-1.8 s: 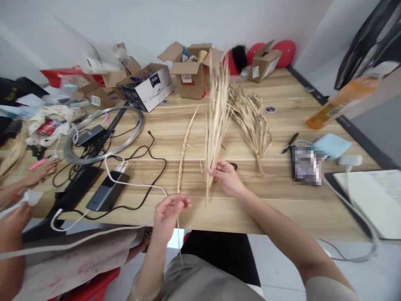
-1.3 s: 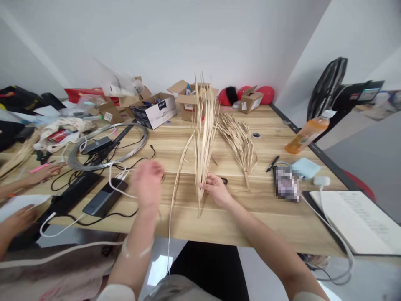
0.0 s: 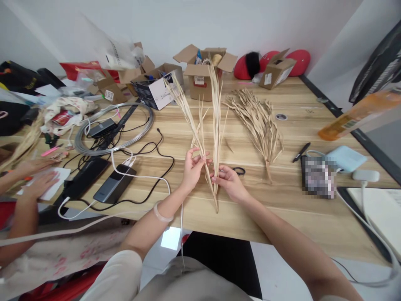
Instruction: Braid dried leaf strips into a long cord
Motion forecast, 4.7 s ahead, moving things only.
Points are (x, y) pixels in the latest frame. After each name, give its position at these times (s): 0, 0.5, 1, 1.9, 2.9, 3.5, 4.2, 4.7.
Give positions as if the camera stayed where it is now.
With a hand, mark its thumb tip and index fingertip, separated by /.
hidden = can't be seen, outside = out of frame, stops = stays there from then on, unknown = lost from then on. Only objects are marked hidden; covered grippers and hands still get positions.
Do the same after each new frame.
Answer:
slim bundle of pale dried leaves: (209, 142) (207, 146) (214, 147) (213, 148) (217, 150) (216, 150) (217, 151) (216, 154)
single long dried leaf strip: hidden hidden hidden hidden hidden hidden (247, 107) (236, 101)
left hand: (208, 156)/(199, 151) (211, 162)/(200, 151) (213, 165)/(208, 153) (216, 168)/(218, 167) (218, 171)/(220, 168) (219, 172)/(220, 168) (219, 171)/(219, 167) (218, 170)/(217, 167)
right hand: (211, 179)/(215, 171) (214, 176)/(210, 169) (215, 173)/(218, 174) (217, 173)/(217, 173) (220, 170)/(216, 176) stops

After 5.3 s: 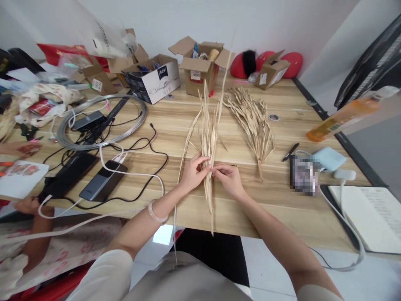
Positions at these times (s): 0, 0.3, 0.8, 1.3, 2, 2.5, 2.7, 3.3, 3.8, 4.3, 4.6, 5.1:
slim bundle of pale dried leaves: (208, 149) (207, 151) (208, 151) (205, 151) (205, 160) (207, 155) stops
single long dried leaf strip: (221, 105) (216, 97) (208, 93) (203, 91) (216, 119) (215, 110) (214, 107) (212, 106) (214, 102) (264, 141) (251, 105) (240, 171)
left hand: (211, 166)/(211, 162) (212, 167)/(211, 169) (213, 165)/(214, 169) (212, 165)/(211, 167) (206, 169)/(206, 154) (206, 166)/(211, 163) (206, 165)/(213, 166) (207, 166)/(213, 166) (208, 167)/(213, 167) (207, 165)/(210, 164) (208, 166)/(212, 161) (206, 166)/(208, 159)
right hand: (212, 170)/(212, 171) (212, 170)/(212, 171) (214, 168)/(215, 171) (215, 167)/(216, 166) (211, 171)/(212, 169) (211, 169)/(212, 169) (211, 170)/(210, 170) (211, 169)/(210, 172) (214, 167)/(214, 170) (222, 165)/(221, 170) (216, 164)/(212, 165) (231, 170)/(227, 176)

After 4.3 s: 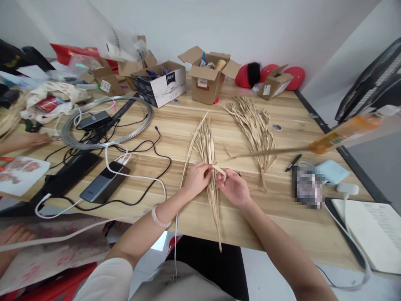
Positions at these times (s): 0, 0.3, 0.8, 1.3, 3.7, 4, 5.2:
single long dried leaf strip: (269, 152) (258, 116) (245, 181) (224, 166) (204, 272) (326, 144) (228, 161)
left hand: (210, 172)/(214, 171) (211, 173)/(216, 169) (210, 173)/(212, 166) (212, 174)/(209, 157) (203, 166)/(192, 150) (210, 171)/(208, 158) (210, 178)/(216, 175)
right hand: (227, 174)/(226, 178) (221, 172)/(217, 173) (237, 179)/(232, 186) (230, 180)/(222, 182) (205, 228)/(200, 225) (227, 178)/(223, 173) (212, 185)/(211, 186)

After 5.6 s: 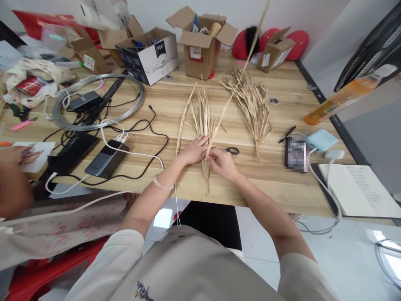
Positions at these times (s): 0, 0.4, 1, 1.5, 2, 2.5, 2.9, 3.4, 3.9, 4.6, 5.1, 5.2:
slim bundle of pale dried leaves: (206, 136) (207, 135) (205, 135) (203, 135) (203, 134) (204, 133) (205, 132) (204, 132) (205, 128) (207, 126) stops
single long dried leaf strip: (236, 88) (239, 91) (218, 104) (216, 99) (208, 102) (209, 107) (206, 108) (215, 105) (244, 109) (285, 80) (311, 109) (293, 93)
left hand: (206, 153)/(214, 146) (208, 154)/(215, 147) (209, 144)/(213, 147) (211, 145)/(213, 148) (209, 143)/(210, 147) (210, 143)/(210, 147) (209, 142)/(209, 145) (212, 143)/(212, 149) (218, 161)/(217, 148) (213, 160)/(215, 152) stops
right hand: (208, 158)/(207, 160) (209, 160)/(209, 163) (211, 146)/(212, 149) (209, 148)/(210, 150) (206, 151)/(208, 152) (207, 152)/(209, 154) (205, 155)/(208, 155) (207, 153)/(209, 157) (215, 145)/(216, 149) (217, 145)/(217, 149) (250, 129)/(248, 136) (236, 133)/(238, 138)

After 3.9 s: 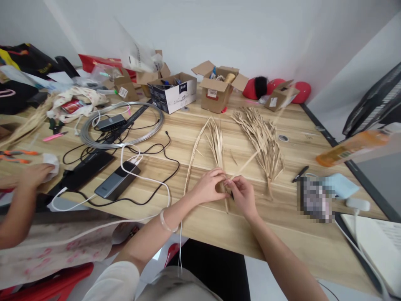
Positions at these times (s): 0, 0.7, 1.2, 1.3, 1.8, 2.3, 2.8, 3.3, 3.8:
slim bundle of pale dried leaves: (219, 161) (220, 157) (220, 157) (223, 157) (221, 160) (221, 160) (219, 160) (234, 154) (258, 149)
single long dried leaf strip: (260, 149) (301, 130) (334, 164) (312, 144) (228, 145) (216, 143) (218, 140) (214, 138) (215, 141)
left hand: (230, 197)/(229, 182) (224, 193)/(227, 184) (223, 195)/(227, 184) (224, 195)/(228, 184) (225, 177)/(224, 174) (218, 172)/(217, 172) (214, 170)/(215, 171) stops
right hand: (228, 180)/(229, 183) (230, 179)/(230, 183) (268, 171)/(264, 176) (252, 172)/(253, 176) (222, 185)/(223, 186) (216, 193)/(219, 189) (212, 200)/(212, 201) (236, 179)/(237, 182) (261, 172)/(260, 172)

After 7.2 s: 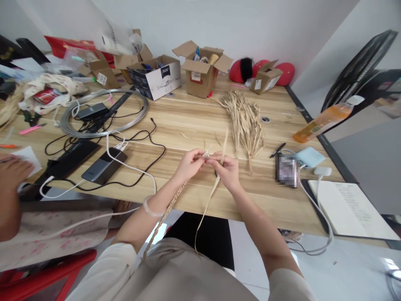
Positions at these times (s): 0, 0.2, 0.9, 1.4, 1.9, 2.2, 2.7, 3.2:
single long dried leaf strip: (211, 196) (211, 197) (223, 196) (225, 200) (223, 198) (223, 196) (223, 198) (221, 200)
braided leaf cord: (174, 201) (172, 198) (165, 184) (164, 184) (164, 187) (163, 188) (164, 185) (163, 190)
left hand: (209, 157)/(208, 158) (208, 154)/(206, 157) (194, 147)/(192, 147) (195, 145)/(193, 147) (193, 144)/(194, 146) (192, 144)/(194, 146) (193, 145)/(192, 147) (198, 151)/(197, 153)
right hand: (209, 161)/(209, 159) (205, 164)/(204, 162) (201, 162)/(199, 168) (201, 164)/(200, 169) (206, 160)/(203, 163) (207, 160)/(206, 161) (208, 157)/(208, 161) (204, 160)/(206, 165)

